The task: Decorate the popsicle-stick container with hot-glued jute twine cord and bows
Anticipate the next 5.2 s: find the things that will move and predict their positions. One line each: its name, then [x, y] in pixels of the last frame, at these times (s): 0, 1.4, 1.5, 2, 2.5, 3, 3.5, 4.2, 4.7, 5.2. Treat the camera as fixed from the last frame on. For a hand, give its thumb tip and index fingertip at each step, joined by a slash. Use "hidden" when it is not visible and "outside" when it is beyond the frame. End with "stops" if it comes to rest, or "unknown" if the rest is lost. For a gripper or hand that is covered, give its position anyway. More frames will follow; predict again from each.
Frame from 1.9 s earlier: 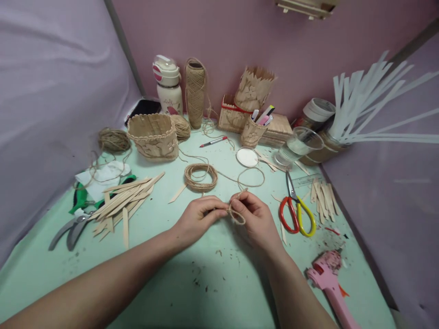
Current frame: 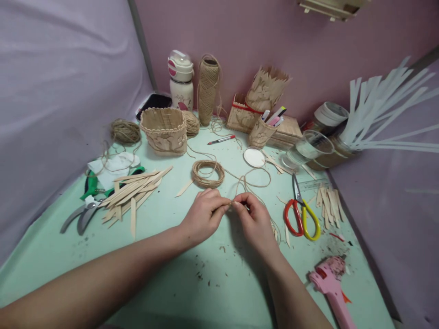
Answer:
left hand: [228, 204]/[233, 208] [225, 202]/[226, 206] [224, 203]/[225, 206] [223, 203]/[225, 208] [224, 201]/[226, 203] [230, 201]/[230, 204] [226, 197]/[227, 200] [228, 202]/[229, 206] [231, 201]/[229, 205] [229, 201]/[230, 201]

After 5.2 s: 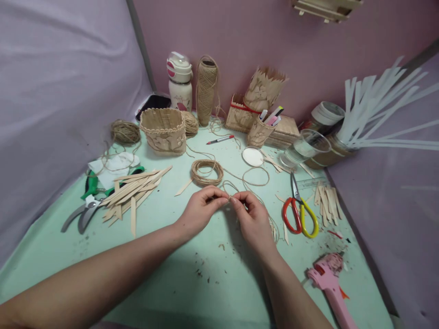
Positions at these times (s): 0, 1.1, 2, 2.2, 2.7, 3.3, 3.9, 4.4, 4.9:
jute twine strand: [230, 197] [234, 197] [229, 196] [233, 198] [233, 206] [236, 211] [229, 199] stops
left hand: [228, 199]/[229, 199] [230, 201]/[232, 201] [225, 199]/[234, 197] [228, 202]/[236, 202] [233, 207]/[237, 211] [235, 211]/[238, 214] [228, 201]/[233, 201] stops
right hand: [234, 197]/[233, 201] [246, 192]/[241, 194] [232, 201]/[229, 202] [235, 197]/[235, 201] [235, 196]/[233, 199] [241, 191]/[239, 201] [234, 205]/[227, 201] [232, 197]/[232, 201] [233, 202]/[231, 199]

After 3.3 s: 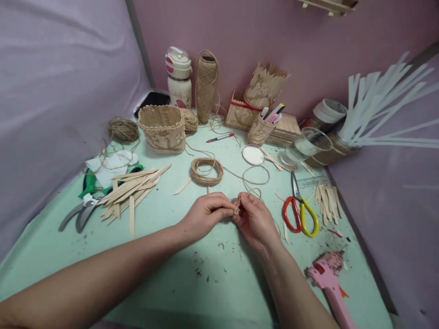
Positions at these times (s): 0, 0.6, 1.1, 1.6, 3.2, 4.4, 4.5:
jute twine strand: [236, 210] [229, 198] [229, 195] [229, 197] [231, 200] [227, 198] [228, 198]
left hand: [235, 210]/[238, 213] [227, 200]/[233, 200] [226, 197]/[231, 199] [225, 200]/[231, 199] [228, 204]/[232, 206] [224, 200]/[226, 203] [225, 200]/[226, 203]
right hand: [241, 190]/[239, 200] [234, 204]/[226, 200] [231, 196]/[231, 200] [233, 201]/[230, 198] [234, 194]/[233, 200] [231, 199]/[228, 203] [231, 199]/[229, 204]

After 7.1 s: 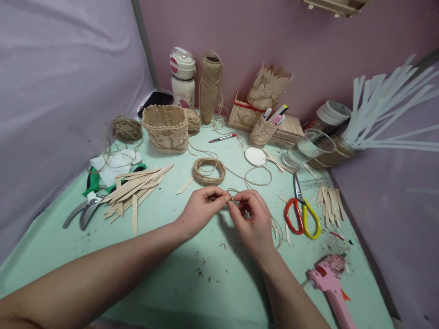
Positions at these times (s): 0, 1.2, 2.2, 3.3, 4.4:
jute twine strand: [231, 197] [236, 205] [235, 202] stops
left hand: [231, 197]/[229, 200] [235, 208]/[231, 214] [230, 200]/[235, 203] [229, 200]/[234, 199] [231, 203]/[233, 204]

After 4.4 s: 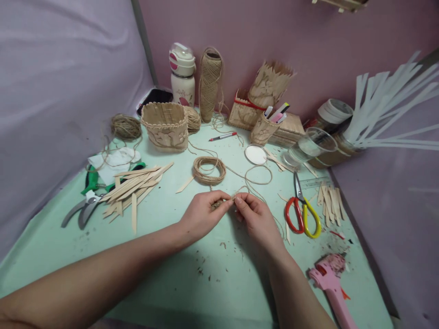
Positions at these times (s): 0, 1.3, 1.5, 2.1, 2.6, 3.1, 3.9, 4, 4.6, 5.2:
left hand: [231, 202]/[233, 203] [227, 198]/[227, 203] [227, 198]/[228, 202] [232, 198]/[231, 203] [228, 194]/[228, 199] [229, 198]/[232, 202] [226, 198]/[226, 203] [227, 197]/[226, 202] [232, 196]/[231, 199] [233, 204]/[233, 213]

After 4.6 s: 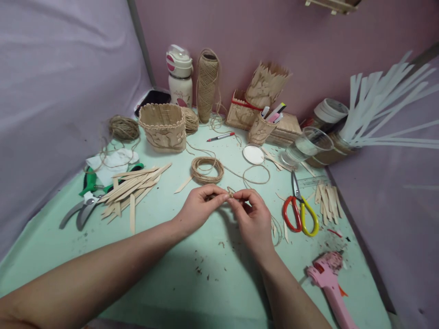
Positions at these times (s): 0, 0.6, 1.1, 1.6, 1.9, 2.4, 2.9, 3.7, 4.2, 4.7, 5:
jute twine strand: [230, 196] [233, 199] [235, 205] [233, 195] [233, 199] [236, 202] [237, 211] [228, 196] [233, 202] [230, 195] [231, 197]
left hand: [229, 195]/[229, 199] [231, 204]/[231, 212] [233, 208]/[233, 215] [228, 198]/[235, 198] [228, 200]/[237, 198] [230, 204]/[236, 209] [234, 212]/[239, 219] [226, 199]/[232, 201] [230, 205]/[230, 216] [230, 203]/[235, 209] [230, 201]/[232, 207]
right hand: [232, 197]/[234, 199] [236, 196]/[236, 201] [242, 190]/[242, 196] [247, 189]/[239, 195] [236, 195]/[237, 191] [236, 195]/[229, 192] [241, 190]/[239, 196] [235, 200]/[227, 198] [232, 198]/[234, 202] [234, 197]/[234, 196] [233, 196]/[235, 195]

